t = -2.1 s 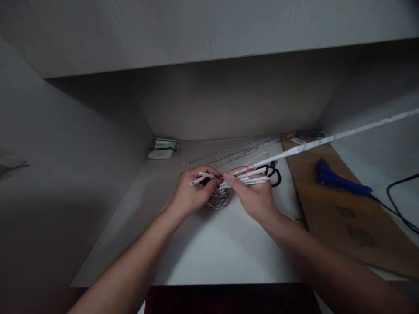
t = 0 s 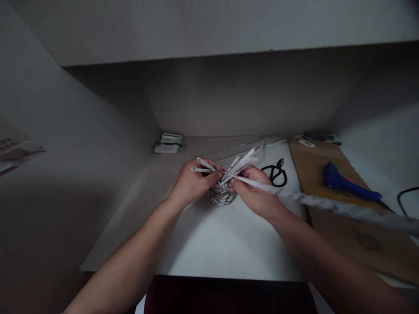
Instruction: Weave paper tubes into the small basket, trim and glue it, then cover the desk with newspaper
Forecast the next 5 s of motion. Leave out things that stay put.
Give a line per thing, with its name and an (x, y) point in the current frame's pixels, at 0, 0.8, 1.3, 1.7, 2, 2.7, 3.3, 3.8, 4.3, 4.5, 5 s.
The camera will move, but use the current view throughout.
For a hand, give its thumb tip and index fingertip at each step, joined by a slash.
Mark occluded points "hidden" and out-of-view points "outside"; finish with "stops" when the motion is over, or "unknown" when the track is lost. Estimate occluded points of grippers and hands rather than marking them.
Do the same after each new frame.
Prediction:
small woven paper-tube basket: (222, 193) (221, 193) (220, 192) (221, 194) (222, 192) (227, 195) (226, 196) (225, 194) (221, 191) (224, 191) (230, 198)
left hand: (223, 174)/(222, 173) (223, 174)/(221, 172) (221, 174)/(222, 174) (222, 176)/(222, 177) (223, 178)/(229, 180) (226, 183)/(227, 176) (226, 184)/(227, 185) (221, 175)/(223, 177) (215, 169)/(217, 171) (217, 170)/(220, 172) (221, 173)/(223, 174)
right hand: (228, 178)/(228, 174) (228, 184)/(225, 177) (228, 177)/(225, 175) (227, 172)/(230, 173) (230, 169)/(239, 174) (231, 171)/(238, 175) (228, 181)/(226, 172) (228, 182)/(229, 176) (228, 187)/(219, 183) (229, 177)/(226, 180) (234, 177)/(232, 183)

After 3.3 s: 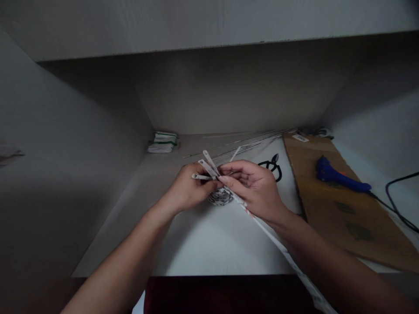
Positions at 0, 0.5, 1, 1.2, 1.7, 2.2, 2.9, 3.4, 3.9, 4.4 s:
small woven paper-tube basket: (221, 194) (220, 192) (216, 190) (220, 189) (225, 196) (229, 195) (220, 199) (229, 195) (232, 197) (230, 190)
left hand: (220, 182)/(222, 183) (216, 173)/(217, 175) (209, 167)/(212, 169) (211, 168)/(215, 170) (215, 171)/(218, 172) (217, 174)/(220, 175) (215, 172)/(214, 169) (221, 187)/(224, 169) (226, 184)/(219, 182) (224, 180)/(220, 183)
right hand: (223, 179)/(220, 170) (223, 180)/(223, 174) (222, 185)/(213, 182) (224, 175)/(221, 178) (228, 175)/(227, 180) (225, 170)/(223, 173) (220, 179)/(221, 180) (227, 172)/(227, 173) (227, 176)/(226, 175) (232, 172)/(231, 173)

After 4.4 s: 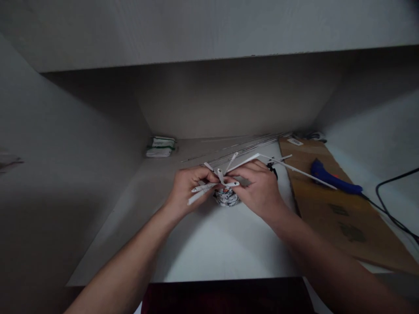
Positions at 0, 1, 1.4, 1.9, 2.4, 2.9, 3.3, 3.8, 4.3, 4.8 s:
left hand: (220, 184)/(216, 187) (223, 184)/(225, 189) (223, 184)/(223, 188) (228, 189)/(225, 193) (230, 191)/(221, 178) (228, 186)/(223, 185) (224, 185)/(223, 183) (223, 183)/(221, 177) (225, 187)/(219, 183) (229, 189)/(219, 164)

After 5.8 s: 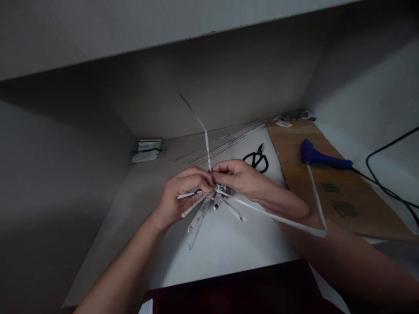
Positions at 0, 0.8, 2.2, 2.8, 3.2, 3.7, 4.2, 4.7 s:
left hand: (214, 195)/(214, 195) (205, 180)/(196, 185) (204, 173)/(201, 174) (212, 178)/(203, 180) (211, 177)/(207, 174) (212, 183)/(212, 184) (212, 188)/(216, 189) (217, 188)/(205, 171)
right hand: (209, 175)/(209, 181) (212, 174)/(215, 174) (205, 173)/(205, 170) (211, 165)/(218, 170) (213, 168)/(211, 165) (208, 173)/(216, 174) (210, 177)/(213, 176) (212, 184)/(208, 181)

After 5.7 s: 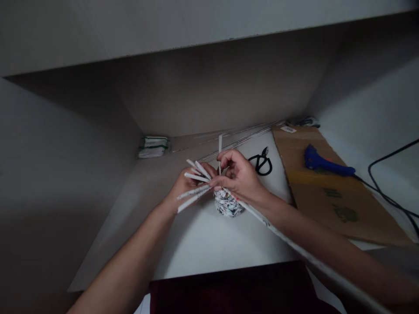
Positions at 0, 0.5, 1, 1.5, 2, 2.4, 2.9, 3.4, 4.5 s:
small woven paper-tube basket: (228, 200) (223, 186) (225, 187) (221, 193) (222, 192) (224, 198) (224, 198) (220, 193) (217, 202)
left hand: (224, 187)/(215, 184) (218, 182)/(208, 182) (217, 181)/(209, 183) (218, 180)/(207, 181) (215, 175)/(209, 172) (215, 172)/(208, 170) (216, 172)/(213, 168) (210, 168)/(208, 169) (213, 169)/(210, 174)
right hand: (210, 181)/(223, 169) (219, 165)/(221, 169) (215, 170)/(219, 173) (215, 173)/(214, 178) (215, 169)/(214, 171) (218, 164)/(218, 168) (218, 163)/(220, 165) (212, 171)/(213, 169) (212, 175)/(214, 176)

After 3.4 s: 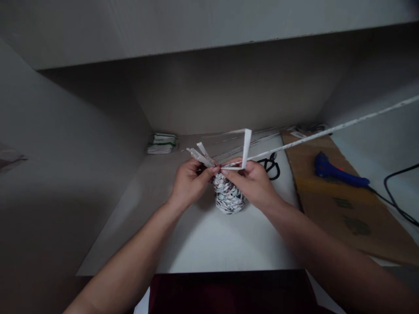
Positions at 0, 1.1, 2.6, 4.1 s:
small woven paper-tube basket: (228, 194) (224, 202) (231, 192) (217, 193)
left hand: (219, 168)/(217, 168) (223, 168)/(218, 173) (230, 175)/(228, 167) (225, 171)/(222, 169)
right hand: (222, 171)/(222, 169) (221, 175)/(223, 176) (228, 166)/(229, 166) (276, 89)/(274, 104)

